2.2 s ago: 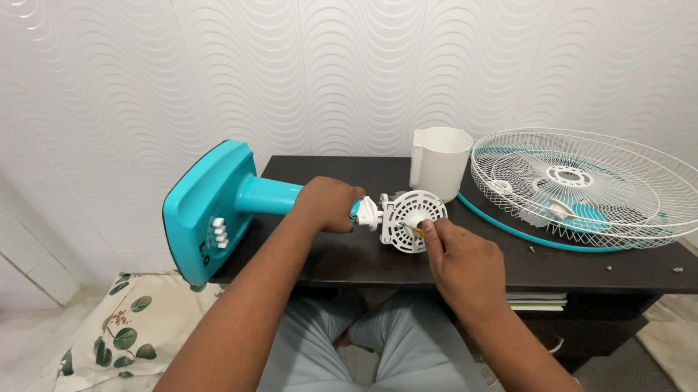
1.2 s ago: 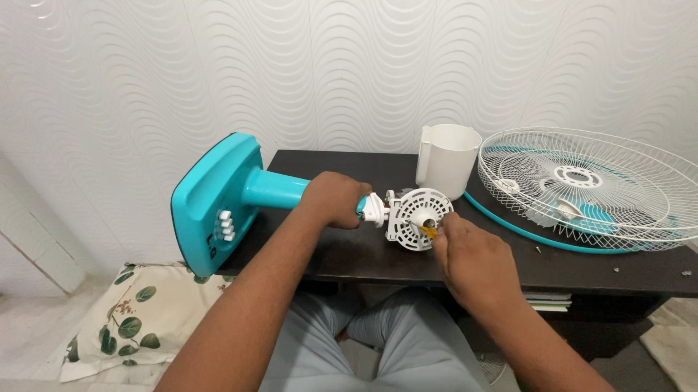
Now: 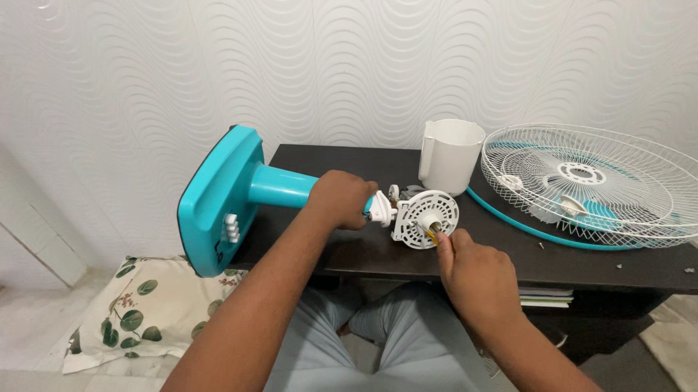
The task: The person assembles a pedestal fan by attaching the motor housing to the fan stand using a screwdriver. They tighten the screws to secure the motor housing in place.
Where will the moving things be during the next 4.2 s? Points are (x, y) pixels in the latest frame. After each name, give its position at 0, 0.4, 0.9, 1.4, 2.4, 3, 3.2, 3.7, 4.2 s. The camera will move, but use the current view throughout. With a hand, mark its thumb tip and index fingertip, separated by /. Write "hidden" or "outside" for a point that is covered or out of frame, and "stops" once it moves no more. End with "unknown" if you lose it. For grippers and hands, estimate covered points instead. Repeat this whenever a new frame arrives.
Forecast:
right hand: (439, 238)/(456, 253) (441, 251)/(458, 255) (439, 250)/(445, 235) (432, 236)/(444, 243) (441, 246)/(440, 226) (437, 230)/(451, 224) (443, 238)/(447, 222) (434, 234)/(447, 227) (454, 253)/(443, 237)

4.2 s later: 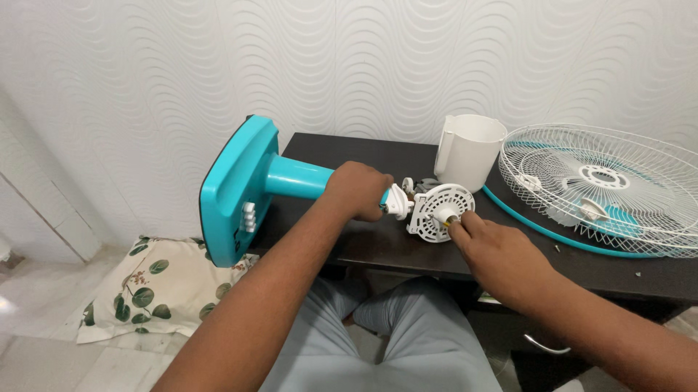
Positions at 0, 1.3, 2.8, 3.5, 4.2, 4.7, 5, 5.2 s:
right hand: (470, 251)/(459, 234) (452, 229)/(473, 219) (459, 234)/(471, 237) (454, 241)/(460, 230) (472, 253)/(452, 217) (455, 226)/(457, 224) (460, 238)/(468, 223) (475, 250)/(453, 223)

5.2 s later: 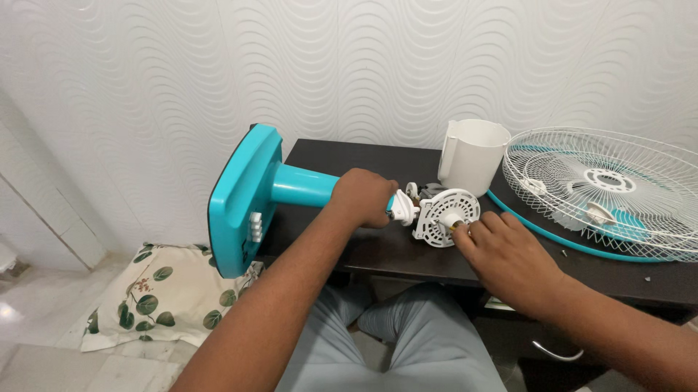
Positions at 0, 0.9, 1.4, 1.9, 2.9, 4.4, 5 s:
yellow-handled screwdriver: (454, 230) (465, 233) (453, 232) (454, 235) (454, 230) (451, 237) (505, 244)
right hand: (479, 257)/(457, 229) (482, 257)/(454, 228) (455, 237)/(463, 236) (448, 240)/(474, 226) (452, 238)/(468, 237) (455, 244)/(465, 247) (503, 251)/(509, 236)

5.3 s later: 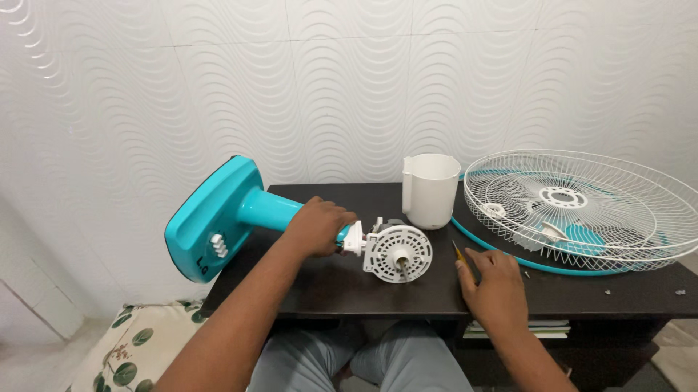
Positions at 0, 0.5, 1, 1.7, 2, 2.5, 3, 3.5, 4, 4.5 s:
teal fan stand with base: (251, 209) (242, 211) (288, 193) stops
white perforated motor housing: (399, 254) (388, 251) (423, 250) stops
small metal screw: (527, 273) (527, 273) (527, 273) (527, 273) (527, 273) hidden hidden hidden hidden (484, 266)
left hand: (340, 247)/(354, 225) (329, 245)/(344, 219) (364, 233)/(382, 215) (406, 247)/(381, 220) (420, 248)/(387, 230) stops
right hand: (458, 264)/(468, 250) (415, 251)/(418, 237) (453, 252)/(453, 239) (449, 252)/(451, 237) (446, 251)/(448, 236) (498, 259)/(502, 248) (519, 273)/(529, 273) (524, 270)/(535, 275) (534, 269)/(535, 267) (484, 272)/(489, 263)

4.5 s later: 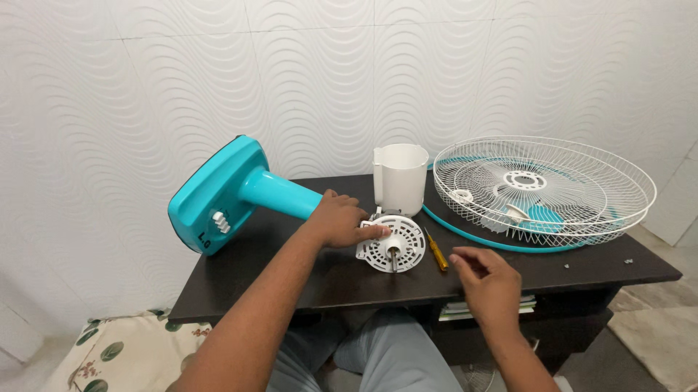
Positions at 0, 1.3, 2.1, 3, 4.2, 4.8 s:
small metal screw: (453, 253) hidden (398, 229) stops
right hand: (453, 258)/(457, 249) (392, 235)/(399, 234) stops

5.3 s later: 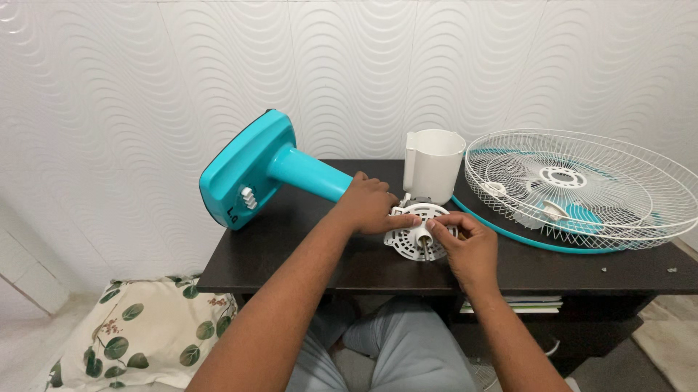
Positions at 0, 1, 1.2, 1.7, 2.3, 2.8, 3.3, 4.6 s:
left hand: (417, 228)/(388, 213) (406, 200)/(387, 213) (399, 202)/(387, 213) (394, 203)/(382, 216) (408, 200)/(389, 213) (395, 200)/(383, 215) stops
right hand: (430, 226)/(433, 224) (428, 225)/(444, 212) (427, 223)/(443, 212) (436, 224)/(443, 205) (433, 224)/(439, 205) (423, 225)/(432, 205) (426, 233)/(430, 220) (426, 230)/(430, 223)

